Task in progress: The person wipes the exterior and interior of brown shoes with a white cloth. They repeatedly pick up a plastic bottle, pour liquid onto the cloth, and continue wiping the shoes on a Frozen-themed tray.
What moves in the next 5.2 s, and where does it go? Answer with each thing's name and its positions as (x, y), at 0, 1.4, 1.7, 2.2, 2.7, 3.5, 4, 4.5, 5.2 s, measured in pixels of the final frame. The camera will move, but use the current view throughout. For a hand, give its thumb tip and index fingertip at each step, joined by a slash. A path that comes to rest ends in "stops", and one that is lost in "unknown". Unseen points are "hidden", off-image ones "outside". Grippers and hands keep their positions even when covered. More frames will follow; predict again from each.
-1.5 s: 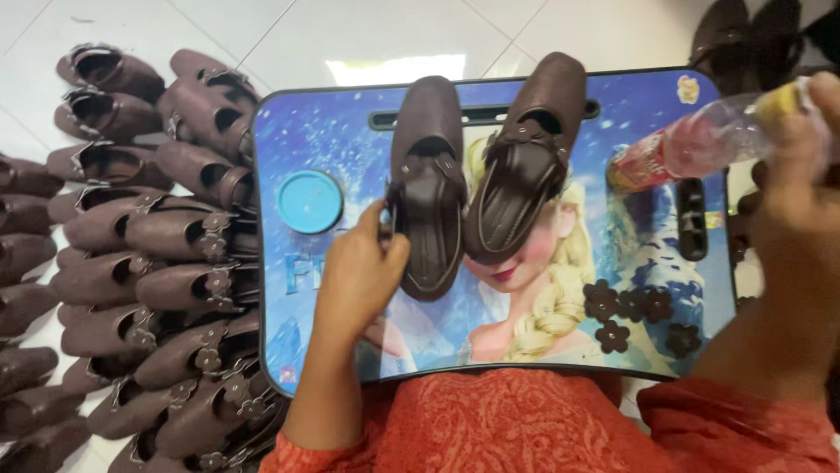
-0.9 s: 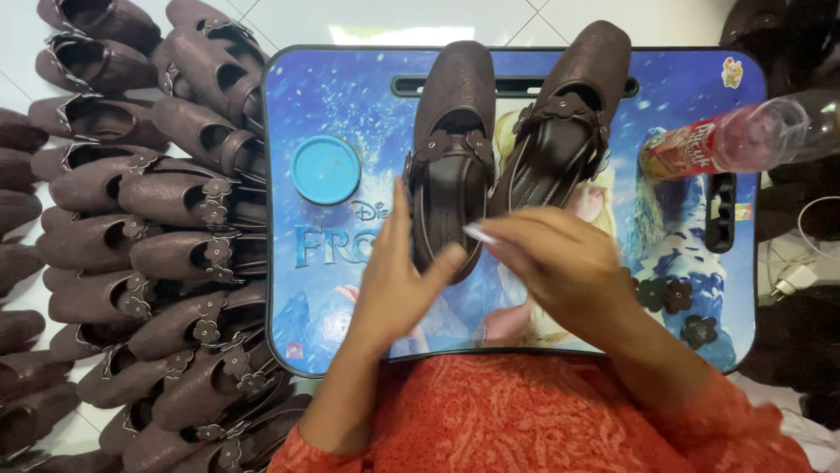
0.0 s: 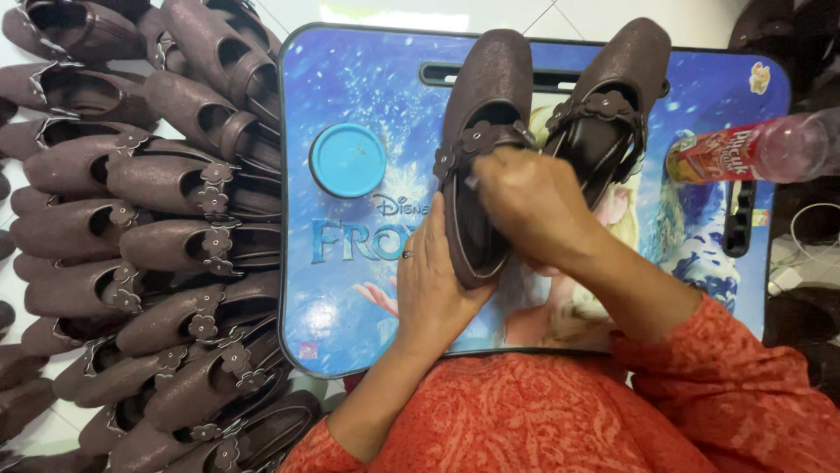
brown shoe with flower strap: (483, 155) (451, 143) (448, 147) (433, 166) (429, 167) (434, 162) (490, 180) (505, 186) (495, 224)
small white cloth: (472, 183) (477, 214) (479, 197) (506, 135) (467, 167) (461, 194) (563, 185) (542, 233) (644, 169)
left hand: (495, 276)/(431, 195) (369, 215)/(447, 193) (365, 219)/(434, 203) (352, 229)/(435, 217) (352, 229)/(430, 214) (352, 230)/(429, 217) (471, 317)/(429, 226) (485, 321)/(438, 237) (462, 286)/(426, 238)
right hand: (482, 195)/(488, 193) (483, 223)/(477, 208) (487, 217)/(479, 202) (511, 150)/(500, 132) (481, 179)/(473, 166) (477, 210)/(468, 196) (573, 171)/(566, 157) (547, 235)/(537, 219) (652, 167)/(655, 153)

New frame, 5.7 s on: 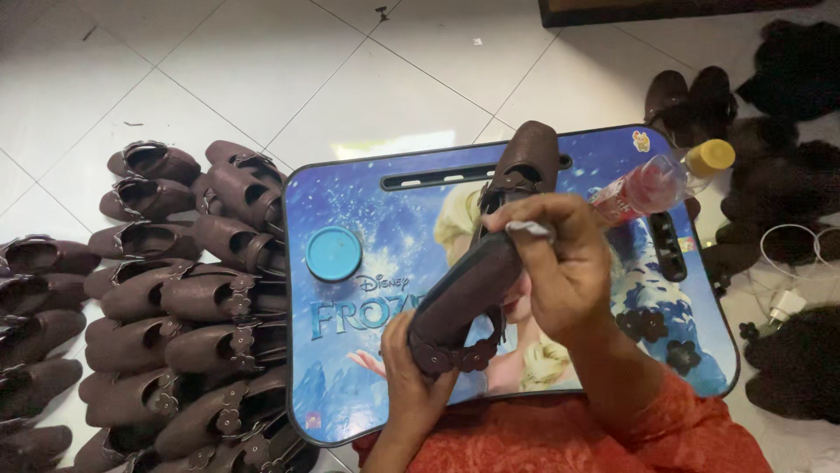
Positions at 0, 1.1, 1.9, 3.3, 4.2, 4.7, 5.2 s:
brown shoe with flower strap: (466, 300) (428, 276) (447, 308) (460, 319) (430, 274) (427, 262) (429, 260)
small white cloth: (529, 230) (733, 177) (762, 213) (453, 225) (501, 237) (434, 312) (431, 326)
plastic bottle with red label and yellow cap: (654, 185) (651, 197) (685, 197) (648, 185) stops
left hand: (456, 362)/(408, 313) (403, 263)/(423, 231) (419, 353)/(439, 256) (401, 266)/(447, 253) (391, 228)/(389, 207) (400, 217)/(386, 203) (408, 218)/(382, 203)
right hand: (523, 234)/(522, 224) (729, 170)/(729, 169) (788, 180)/(788, 179) (468, 229)/(458, 209) (509, 249)/(497, 229) (445, 321)/(432, 312) (451, 332)/(433, 318)

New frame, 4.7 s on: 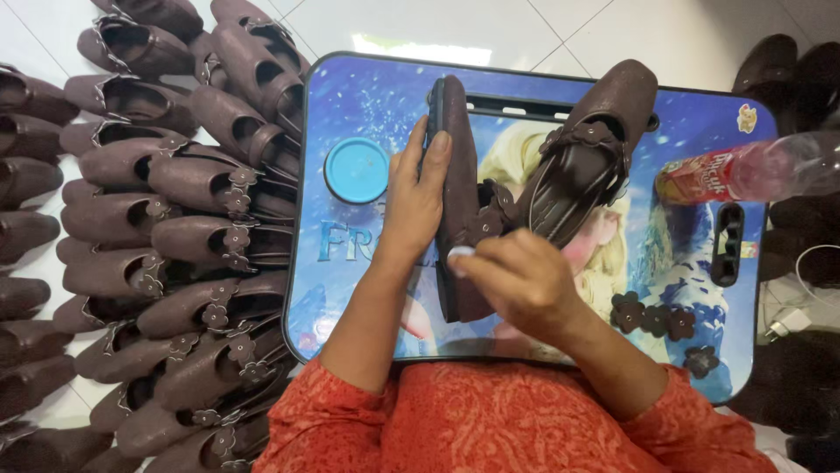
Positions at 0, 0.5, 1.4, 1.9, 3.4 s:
brown shoe with flower strap: (461, 197) (465, 197) (455, 207) (447, 208) (453, 214)
small white cloth: (461, 256) (457, 272) (556, 260) (547, 277) hidden
left hand: (445, 139)/(427, 116) (456, 142)/(423, 116) (398, 153)/(443, 143) (382, 143)/(445, 136) (402, 142)/(435, 146)
right hand: (469, 268)/(459, 257) (477, 283)/(462, 265) (557, 274)/(554, 253) (548, 297)/(532, 278) (498, 246)/(498, 216)

